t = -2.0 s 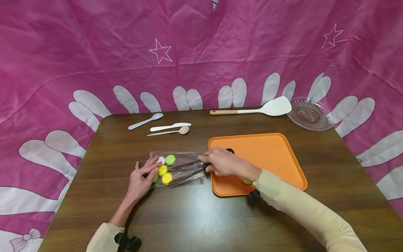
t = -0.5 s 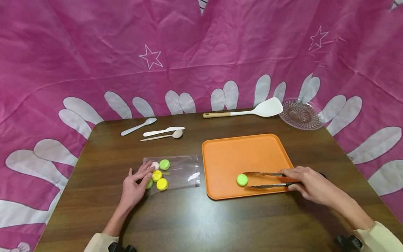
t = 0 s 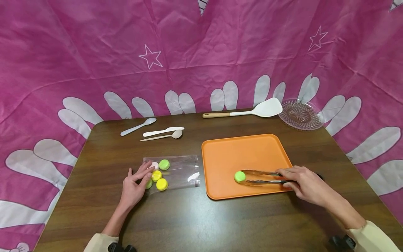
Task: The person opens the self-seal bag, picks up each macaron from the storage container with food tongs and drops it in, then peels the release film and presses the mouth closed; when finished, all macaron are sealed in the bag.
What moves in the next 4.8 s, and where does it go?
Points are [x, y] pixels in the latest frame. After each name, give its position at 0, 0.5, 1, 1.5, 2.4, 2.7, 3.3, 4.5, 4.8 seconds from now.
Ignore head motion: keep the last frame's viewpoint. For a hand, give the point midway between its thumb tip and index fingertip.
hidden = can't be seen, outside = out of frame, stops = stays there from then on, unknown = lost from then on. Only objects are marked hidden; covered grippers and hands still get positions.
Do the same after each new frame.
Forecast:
black-handled metal tongs: [280, 178] [250, 167] [213, 165] [200, 166] [213, 166] [260, 164] [323, 165] [321, 173] [321, 173]
green macaron: [240, 176] [211, 168] [179, 170] [167, 173] stops
right hand: [276, 179] [246, 169] [212, 167] [199, 168] [213, 167] [257, 166] [322, 168] [217, 201] [182, 191]

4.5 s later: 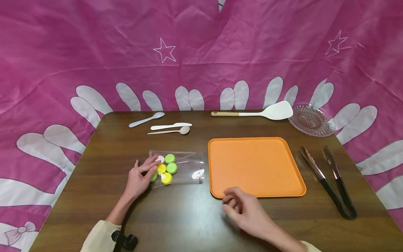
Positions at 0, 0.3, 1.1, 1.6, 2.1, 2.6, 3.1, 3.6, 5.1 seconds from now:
left hand: [156, 165] [156, 164] [155, 171] [138, 153] [177, 145] [181, 151] [178, 150] stops
right hand: [222, 200] [187, 187] [184, 173] [185, 170] [185, 172] [183, 170] [182, 170] [184, 172] [187, 173]

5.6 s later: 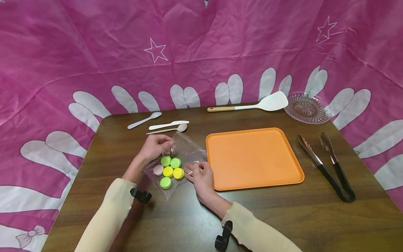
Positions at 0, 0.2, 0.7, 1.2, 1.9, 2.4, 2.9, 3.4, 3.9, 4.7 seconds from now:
clear self-seal bag with macarons: [175, 165] [174, 164] [178, 167] [210, 190] [228, 195] [229, 192] stops
green macaron: [176, 163] [173, 164] [178, 171] [211, 200] [228, 205] [230, 203] [230, 202] hidden hidden hidden
thin clear release film strip: hidden hidden [175, 146] [205, 164] [228, 172] [230, 173] [233, 172] [236, 172] stops
left hand: [171, 143] [164, 143] [153, 155] [176, 179] [197, 187] [202, 187] [206, 184] [206, 186] [210, 188] [214, 188]
right hand: [192, 166] [190, 162] [195, 159] [235, 173] [250, 184] [257, 186] [250, 181] [203, 181] [205, 182] [215, 177]

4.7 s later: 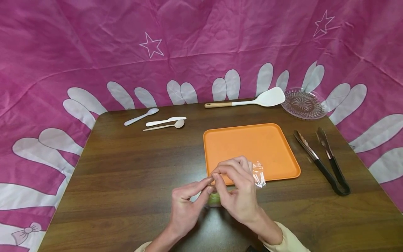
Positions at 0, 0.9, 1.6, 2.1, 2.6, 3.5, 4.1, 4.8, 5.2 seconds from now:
green macaron: hidden [231, 194] [231, 194] [230, 194] [228, 194] [227, 191] [222, 188] [226, 192] [227, 193]
thin clear release film strip: [235, 170] [284, 156] [316, 177] [313, 175] [310, 172] stops
left hand: [211, 184] [203, 182] [202, 182] [201, 182] [200, 181] [200, 179] [202, 179] [193, 175] [193, 173]
right hand: [213, 173] [312, 138] [327, 156] [322, 153] [314, 152] [250, 168] [236, 155] [244, 163] [247, 165]

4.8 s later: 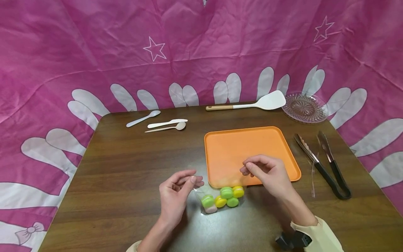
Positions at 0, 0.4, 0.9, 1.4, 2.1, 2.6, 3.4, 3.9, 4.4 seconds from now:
left hand: [194, 176] [194, 173] [193, 174] [193, 176] [194, 178] [197, 177] [202, 178] [198, 177] [205, 179]
right hand: [244, 164] [247, 166] [248, 170] [249, 174] [252, 172] [249, 173] [229, 182] [235, 181] [213, 188]

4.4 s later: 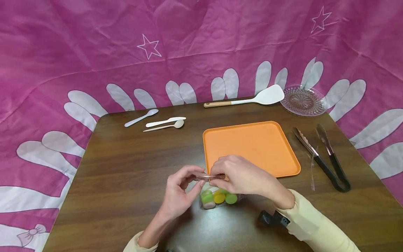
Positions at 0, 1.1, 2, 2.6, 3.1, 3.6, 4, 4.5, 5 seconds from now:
clear self-seal bag with macarons: [219, 190] [222, 190] [222, 192] [222, 192] [224, 191] [217, 191] [217, 189] [196, 179] [175, 172]
green macaron: hidden [226, 190] [226, 193] [226, 195] [227, 193] [221, 190] [218, 193] [201, 184] [180, 183]
left hand: [203, 177] [202, 181] [208, 184] [204, 184] [202, 181] [198, 181] [192, 182] [167, 170] [147, 153]
right hand: [211, 186] [237, 177] [238, 179] [241, 178] [245, 178] [242, 173] [241, 176] [219, 163] [193, 150]

